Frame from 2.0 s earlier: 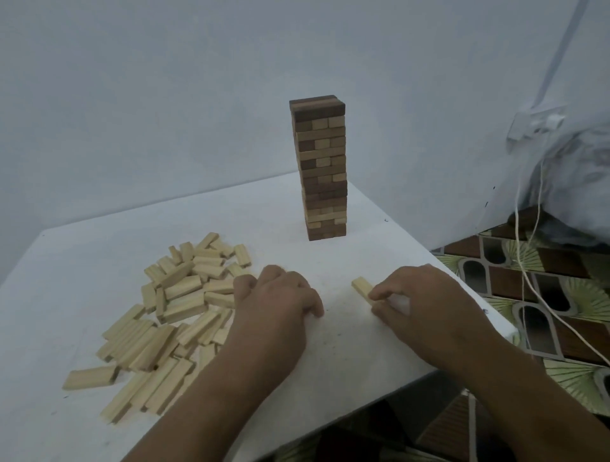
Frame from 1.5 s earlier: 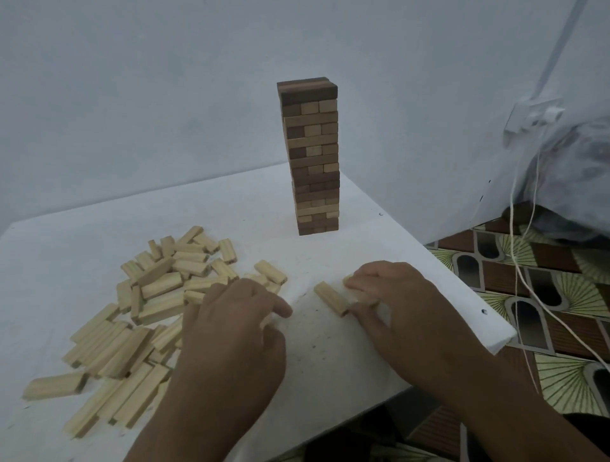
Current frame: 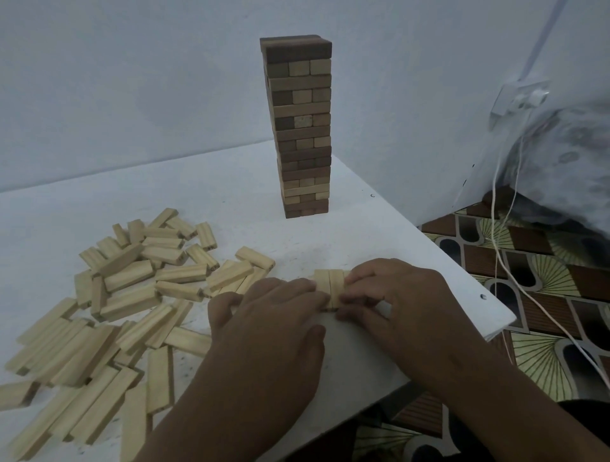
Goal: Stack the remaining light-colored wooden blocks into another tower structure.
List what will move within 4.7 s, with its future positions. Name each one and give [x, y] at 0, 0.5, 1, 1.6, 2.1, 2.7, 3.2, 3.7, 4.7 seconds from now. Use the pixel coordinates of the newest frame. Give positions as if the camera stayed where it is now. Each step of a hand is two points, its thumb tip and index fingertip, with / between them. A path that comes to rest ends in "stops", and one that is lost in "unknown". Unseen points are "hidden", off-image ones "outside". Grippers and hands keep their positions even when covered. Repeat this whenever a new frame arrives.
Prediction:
light wooden block: [338, 289] [338, 288] hidden hidden [325, 288] [325, 288] [325, 288] [325, 288] hidden
light wooden block: [324, 289] [322, 289] hidden hidden [308, 285] [308, 285] [308, 285] [308, 285] hidden
row of three light wooden blocks: hidden hidden hidden [208, 332] [220, 344] [238, 344] [235, 346] [241, 347] [256, 337]
left hand: [316, 326]/[330, 307] [308, 315]/[322, 285] [216, 306]/[226, 302] [245, 327]/[236, 320] [201, 338]/[232, 333] [230, 346]/[252, 326] [244, 353]/[247, 339] [207, 336]/[253, 339] [265, 356]/[261, 303]
right hand: [340, 306]/[341, 303] [348, 293]/[350, 290] [253, 307]/[251, 292] [262, 332]/[261, 316] [255, 347]/[239, 335] [274, 355]/[263, 349] [268, 352]/[259, 350] [219, 387]/[250, 353] [289, 360]/[291, 308]

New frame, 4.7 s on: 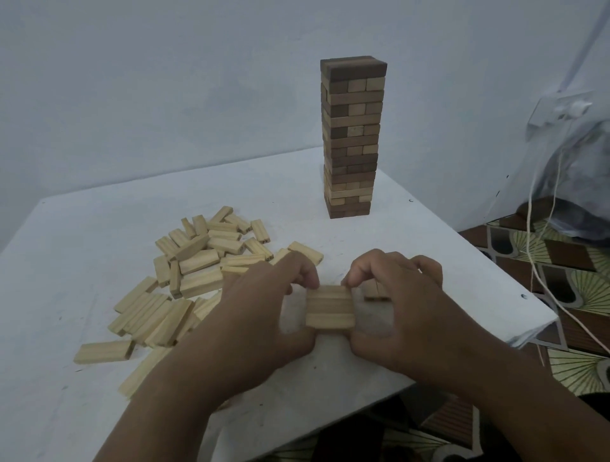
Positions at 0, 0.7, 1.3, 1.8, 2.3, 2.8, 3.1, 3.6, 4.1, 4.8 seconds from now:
row of three light wooden blocks: [330, 307] [404, 267] [404, 270] [405, 269] [405, 269] [405, 267] [395, 276] stops
row of three light wooden blocks: hidden hidden hidden hidden hidden hidden hidden [294, 274] [294, 295] [303, 322]
left hand: [325, 330]/[323, 285] [372, 278]/[387, 237] [367, 283]/[369, 225] [370, 280]/[366, 224] [372, 283]/[364, 227] [372, 282]/[365, 226] [363, 274]/[360, 220] [266, 297]/[304, 247] [272, 316]/[303, 265] [300, 342]/[306, 298]
right hand: [347, 336]/[349, 290] [399, 295]/[406, 260] [408, 303]/[416, 259] [406, 301]/[412, 259] [403, 295]/[410, 257] [406, 292]/[411, 253] [395, 286]/[407, 251] [316, 306]/[317, 275] [313, 311]/[314, 313] [319, 344]/[317, 328]

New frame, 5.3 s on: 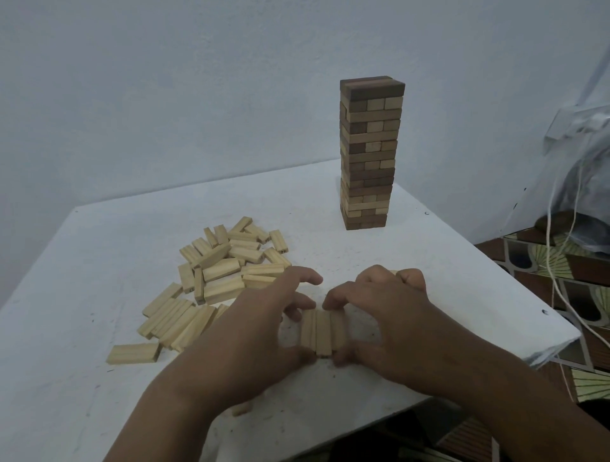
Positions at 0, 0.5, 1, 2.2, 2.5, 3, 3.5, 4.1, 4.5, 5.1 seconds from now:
row of three light wooden blocks: [323, 332] [348, 310] [405, 279] [406, 281] [405, 287] stops
row of three light wooden blocks: hidden hidden hidden hidden hidden hidden [220, 384] [322, 357] [328, 353] [325, 349]
left hand: [323, 355]/[327, 278] [343, 336]/[342, 267] [399, 289]/[411, 232] [389, 288]/[387, 240] [392, 290]/[386, 238] [270, 304]/[284, 310] [218, 393]/[231, 362] [307, 369]/[321, 334] [315, 362]/[319, 341] [319, 370]/[320, 338]
right hand: [324, 353]/[319, 299] [356, 344]/[353, 290] [408, 303]/[415, 262] [421, 299]/[422, 258] [424, 301]/[424, 255] [310, 336]/[303, 311] [226, 407]/[232, 380] [320, 384]/[311, 344] [330, 377]/[323, 346] [331, 371]/[322, 347]

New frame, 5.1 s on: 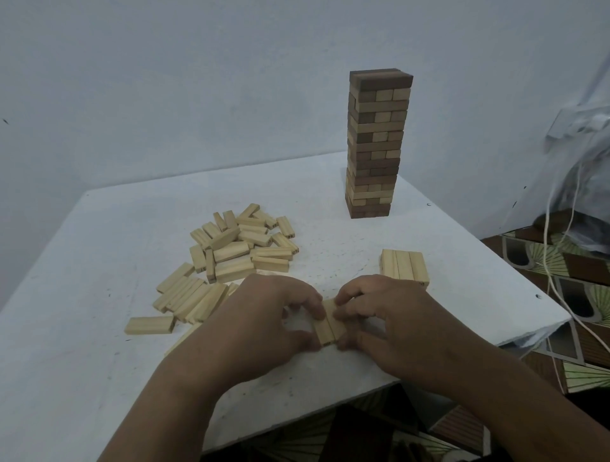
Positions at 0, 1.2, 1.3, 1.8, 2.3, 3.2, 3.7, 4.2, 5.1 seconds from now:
row of three light wooden blocks: [333, 321] [327, 326] [327, 325] [389, 261] [401, 262] [400, 264] [410, 262] stops
left hand: [325, 343]/[327, 314] [309, 342]/[312, 319] [314, 343]/[314, 310] [387, 276]/[382, 237] [405, 276]/[408, 231] [395, 279]/[392, 227] [288, 278]/[311, 257] [212, 261]/[209, 245] [284, 283]/[283, 274]
right hand: [337, 342]/[328, 322] [333, 356]/[334, 310] [335, 358]/[339, 311] [402, 288]/[422, 237] [414, 283]/[438, 239] [414, 287]/[437, 236] [334, 278]/[332, 248] [268, 309]/[254, 281] [305, 312]/[291, 264]

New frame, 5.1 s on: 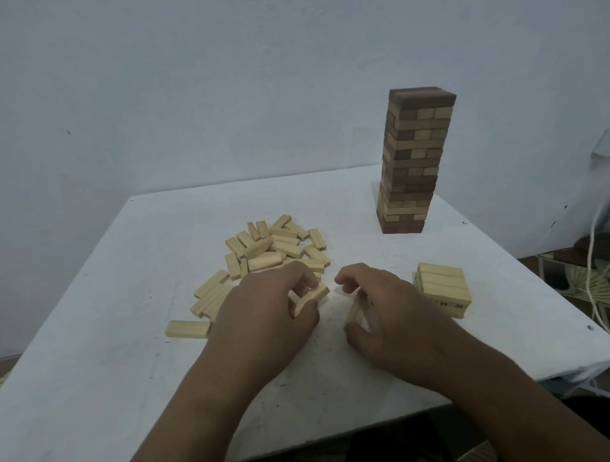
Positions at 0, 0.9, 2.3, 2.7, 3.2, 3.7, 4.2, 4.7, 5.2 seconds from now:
row of three light wooden blocks: [312, 298] [356, 318] [351, 320] [351, 321] [357, 308] [435, 274] [445, 277] stops
left hand: [321, 297]/[320, 288] [343, 300]/[347, 309] [347, 342]/[351, 309] [356, 346]/[350, 313] [365, 338]/[358, 304] [451, 284]/[453, 250] [448, 283]/[449, 219] [445, 282]/[448, 275] [423, 271]/[436, 266]
right hand: [340, 327]/[328, 279] [348, 344]/[351, 282] [355, 334]/[357, 308] [353, 337]/[352, 312] [363, 325]/[363, 286] [436, 299]/[452, 253] [455, 300]/[467, 254] [462, 296]/[466, 275] [460, 283]/[463, 265]

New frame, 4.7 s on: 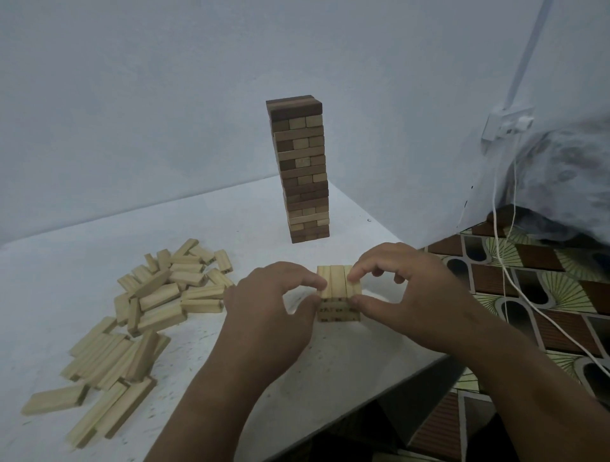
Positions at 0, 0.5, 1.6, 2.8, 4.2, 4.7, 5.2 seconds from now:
row of three light wooden blocks: hidden hidden [113, 402] [247, 359] [247, 358] [242, 359] [240, 350]
left hand: [325, 292]/[331, 283] [305, 284]/[314, 278] [102, 436]/[102, 401] [253, 391]/[246, 357] [206, 355]/[247, 357] [233, 380]/[246, 362] [229, 379]/[231, 331]
right hand: [350, 301]/[351, 279] [340, 291]/[342, 272] [125, 403]/[118, 388] [253, 390]/[252, 368] [217, 404]/[251, 375] [243, 390]/[238, 348] [244, 375]/[241, 328]

